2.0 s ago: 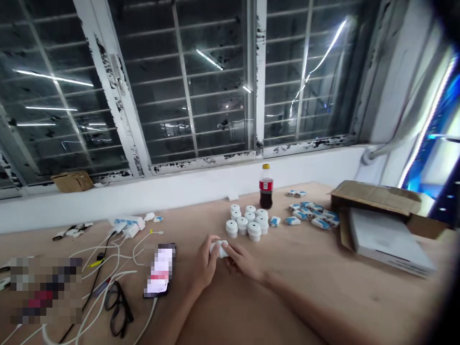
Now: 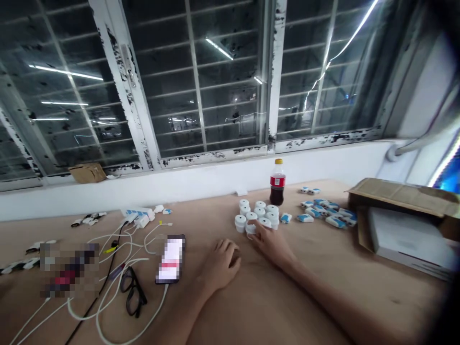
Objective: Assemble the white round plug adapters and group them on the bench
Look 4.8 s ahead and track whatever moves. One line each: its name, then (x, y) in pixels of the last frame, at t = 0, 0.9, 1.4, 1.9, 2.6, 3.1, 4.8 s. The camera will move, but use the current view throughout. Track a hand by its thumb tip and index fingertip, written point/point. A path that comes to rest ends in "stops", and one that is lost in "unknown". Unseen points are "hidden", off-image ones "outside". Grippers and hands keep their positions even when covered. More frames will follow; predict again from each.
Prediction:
white round plug adapter: (251, 230) (251, 229) (233, 245) (224, 243) (227, 249) (218, 242) (199, 216)
white round adapter cap: hidden hidden hidden hidden hidden (238, 243) (220, 212)
left hand: (239, 259)/(242, 254) (230, 268)/(234, 257) (239, 257)/(235, 236) (230, 246)/(226, 241) (234, 253)/(234, 250) (225, 241)/(216, 239) (224, 251)/(220, 239)
right hand: (252, 234)/(248, 226) (255, 251)/(245, 240) (235, 248)/(228, 242) (227, 245)/(222, 239) (239, 254)/(223, 247) (243, 249)/(233, 239) (236, 234)/(230, 224)

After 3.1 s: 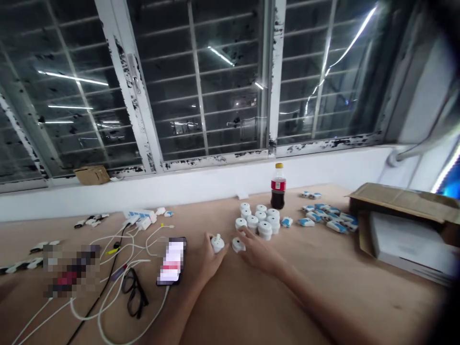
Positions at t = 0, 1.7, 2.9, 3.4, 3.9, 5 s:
white round plug adapter: (218, 244) (199, 218) stops
white round plug adapter: (241, 224) (236, 232) (224, 251) (218, 248) (214, 246) (202, 225)
white round adapter cap: (238, 245) (220, 214) stops
white round adapter cap: hidden hidden hidden (232, 234) (223, 222) (223, 222)
left hand: (224, 244)/(216, 241) (224, 253)/(220, 242) (228, 260)/(228, 255) unknown
right hand: (243, 251)/(233, 241) (236, 237)/(230, 227) (228, 259)/(222, 247) (235, 240)/(230, 229) (233, 250)/(230, 244) (236, 236)/(229, 227)

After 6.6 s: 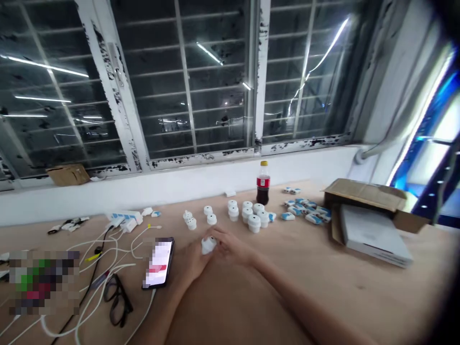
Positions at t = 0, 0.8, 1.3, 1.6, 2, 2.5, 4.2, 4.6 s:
white round plug adapter: (208, 245) (201, 236) (198, 238) (205, 231) (198, 222) stops
white round plug adapter: (234, 214) (234, 214) (234, 214) (234, 214) (234, 214) (232, 215) (209, 247) (208, 248)
white round adapter cap: hidden (213, 237) (195, 217) stops
left hand: (213, 249)/(212, 242) (206, 238)/(202, 232) (202, 241)/(198, 233) (202, 243)/(201, 233) (203, 247)/(206, 247) (206, 247)/(208, 248) (210, 253)/(215, 246) (211, 255)/(215, 244)
right hand: (213, 251)/(206, 241) (222, 240)/(215, 234) (211, 247)/(207, 244) (211, 245)/(208, 241) (224, 234)/(216, 226) (232, 222)/(228, 211) (207, 250)/(206, 243) (209, 257)/(202, 243)

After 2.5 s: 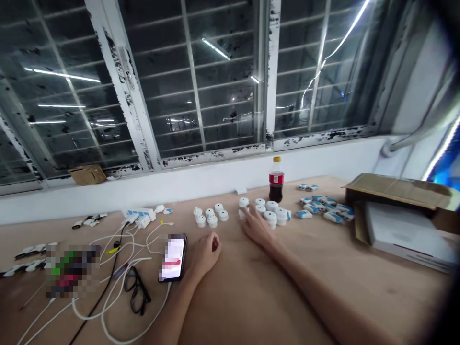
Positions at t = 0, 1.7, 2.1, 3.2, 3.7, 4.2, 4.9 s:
white round plug adapter: (244, 213) (221, 245) (220, 245) (208, 231) (207, 225) stops
white round plug adapter: (270, 219) (270, 219) (270, 219) (270, 219) (270, 219) (270, 217) (223, 245)
left hand: (217, 245)/(219, 246) (221, 251)/(226, 244) (222, 253)/(227, 242) (208, 240)/(208, 239) (211, 243)/(215, 236) (215, 244)/(220, 244) (227, 251)/(228, 239)
right hand: (244, 221)/(238, 209) (219, 248)/(217, 241) (222, 254)/(214, 240) (228, 240)/(220, 234) (231, 235)/(221, 228) (258, 221)/(255, 210) (218, 246)/(216, 245)

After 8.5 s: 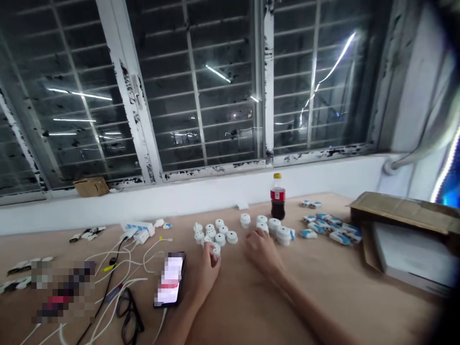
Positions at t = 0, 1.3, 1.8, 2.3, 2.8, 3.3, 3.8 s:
white round plug adapter: (283, 236) (236, 262) (224, 266) (220, 267) (222, 267) (217, 263) (217, 261)
white round adapter cap: hidden hidden hidden hidden hidden (245, 245) (235, 241)
left hand: (217, 259)/(217, 250) (232, 277)/(230, 256) (218, 270)/(219, 260) unknown

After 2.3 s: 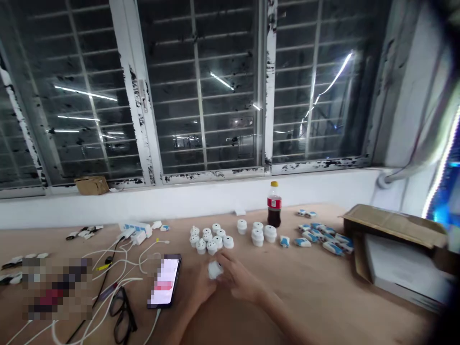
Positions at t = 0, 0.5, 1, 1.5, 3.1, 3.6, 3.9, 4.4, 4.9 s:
white round plug adapter: (215, 270) (217, 270) (212, 266) (212, 265) (208, 253) stops
white round plug adapter: (257, 237) (257, 237) (257, 237) (257, 237) (220, 271) (217, 271) (217, 269) (217, 272) (212, 264)
white round adapter cap: hidden hidden (240, 251) (230, 246) (227, 244) stops
right hand: (219, 281)/(210, 266) (223, 278)/(211, 267) (239, 252)/(234, 245) (235, 256)/(230, 254) (217, 262)/(224, 273) (218, 270)/(215, 264) (218, 273)/(213, 265) (221, 273)/(213, 267) (234, 256)/(234, 249)

